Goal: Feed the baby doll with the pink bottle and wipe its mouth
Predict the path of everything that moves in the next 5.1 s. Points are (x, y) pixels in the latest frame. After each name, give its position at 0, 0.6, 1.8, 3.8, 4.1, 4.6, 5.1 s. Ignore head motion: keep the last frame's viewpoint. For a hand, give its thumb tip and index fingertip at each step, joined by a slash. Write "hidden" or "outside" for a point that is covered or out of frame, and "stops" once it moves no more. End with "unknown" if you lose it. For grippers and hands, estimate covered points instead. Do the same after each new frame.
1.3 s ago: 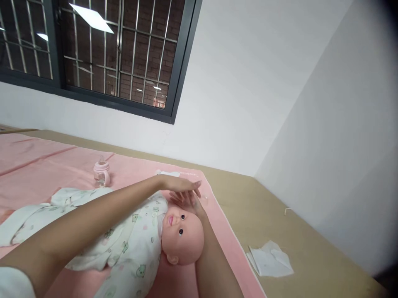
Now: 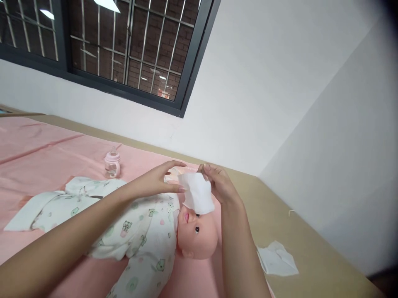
white tissue: (198, 192) (184, 191) (177, 229) (181, 217) (179, 209) (176, 226) (175, 224)
left hand: (185, 188)/(188, 167) (186, 187)/(185, 181) (180, 221)/(175, 219) (178, 205)/(179, 210) (179, 203)/(175, 202) (175, 218)/(170, 211) (175, 212)/(171, 210)
right hand: (204, 165)/(207, 180) (199, 170)/(198, 182) (199, 186)/(197, 188) stops

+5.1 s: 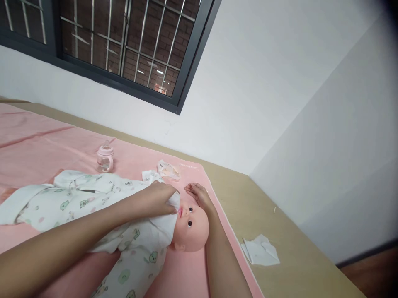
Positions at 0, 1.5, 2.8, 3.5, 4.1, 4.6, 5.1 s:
white tissue: (169, 218) (174, 211) (170, 212) (173, 203) (174, 210) (169, 179) (163, 170)
left hand: (169, 207)/(165, 205) (174, 205)/(173, 207) (169, 204)/(165, 204) (171, 197)/(170, 201) (173, 204)/(168, 204) (173, 180)/(176, 182) (166, 170)/(169, 172)
right hand: (190, 183)/(190, 185) (191, 183)/(190, 185) (191, 183)/(189, 185) (191, 183)/(189, 185) (191, 183)/(189, 185) (185, 179)/(179, 170) (172, 175)/(171, 166)

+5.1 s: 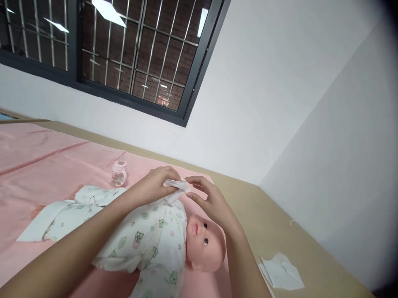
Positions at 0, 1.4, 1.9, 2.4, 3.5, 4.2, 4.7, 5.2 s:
white tissue: (177, 186) (199, 195) (177, 173) (179, 178) stops
pink baby bottle: (119, 172) hidden hidden (120, 170) (174, 182) (176, 188) (168, 190) (168, 191)
clear bottle cap: hidden (210, 203) (210, 203) (210, 203) (205, 181) (193, 185) (186, 188) (186, 190)
right hand: (187, 192)/(185, 183) (203, 183)/(202, 184) (187, 180)/(184, 172) (200, 185)/(196, 180) (205, 180)/(204, 172) (188, 187)/(189, 176) (177, 194)/(183, 179) (176, 192)/(183, 180)

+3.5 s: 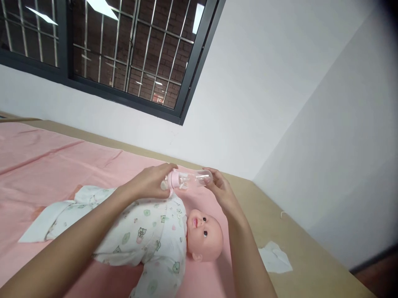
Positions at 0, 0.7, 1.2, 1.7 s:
pink baby bottle: (174, 180) (176, 185) (169, 187) (169, 188)
clear bottle cap: (203, 178) (193, 182) (186, 185) (186, 187)
left hand: (168, 189)/(178, 170) (170, 195)/(183, 177) (162, 194)/(178, 179) (161, 195)/(179, 179)
right hand: (204, 177)/(203, 170) (189, 184)/(189, 173) (178, 191)/(183, 177) (178, 189)/(184, 178)

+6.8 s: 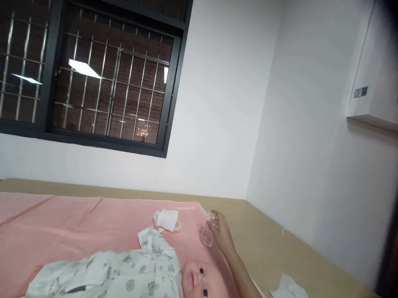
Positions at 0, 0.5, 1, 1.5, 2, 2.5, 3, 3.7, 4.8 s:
pink baby bottle: (208, 232) (183, 224) (171, 237) (164, 240) (162, 241) (162, 241) (139, 221) (114, 208) (104, 231)
clear bottle cap: (213, 218) (200, 213) (184, 226) (181, 230) (180, 232) (180, 233) (205, 213) (207, 234) hidden
right hand: (210, 220)/(211, 212) (196, 215)/(199, 203) (177, 232)/(182, 213) (174, 239)/(176, 217) (173, 243)/(174, 220) (173, 241)/(175, 220) (201, 214)/(203, 203) (204, 234)/(206, 225) (202, 232)/(204, 225)

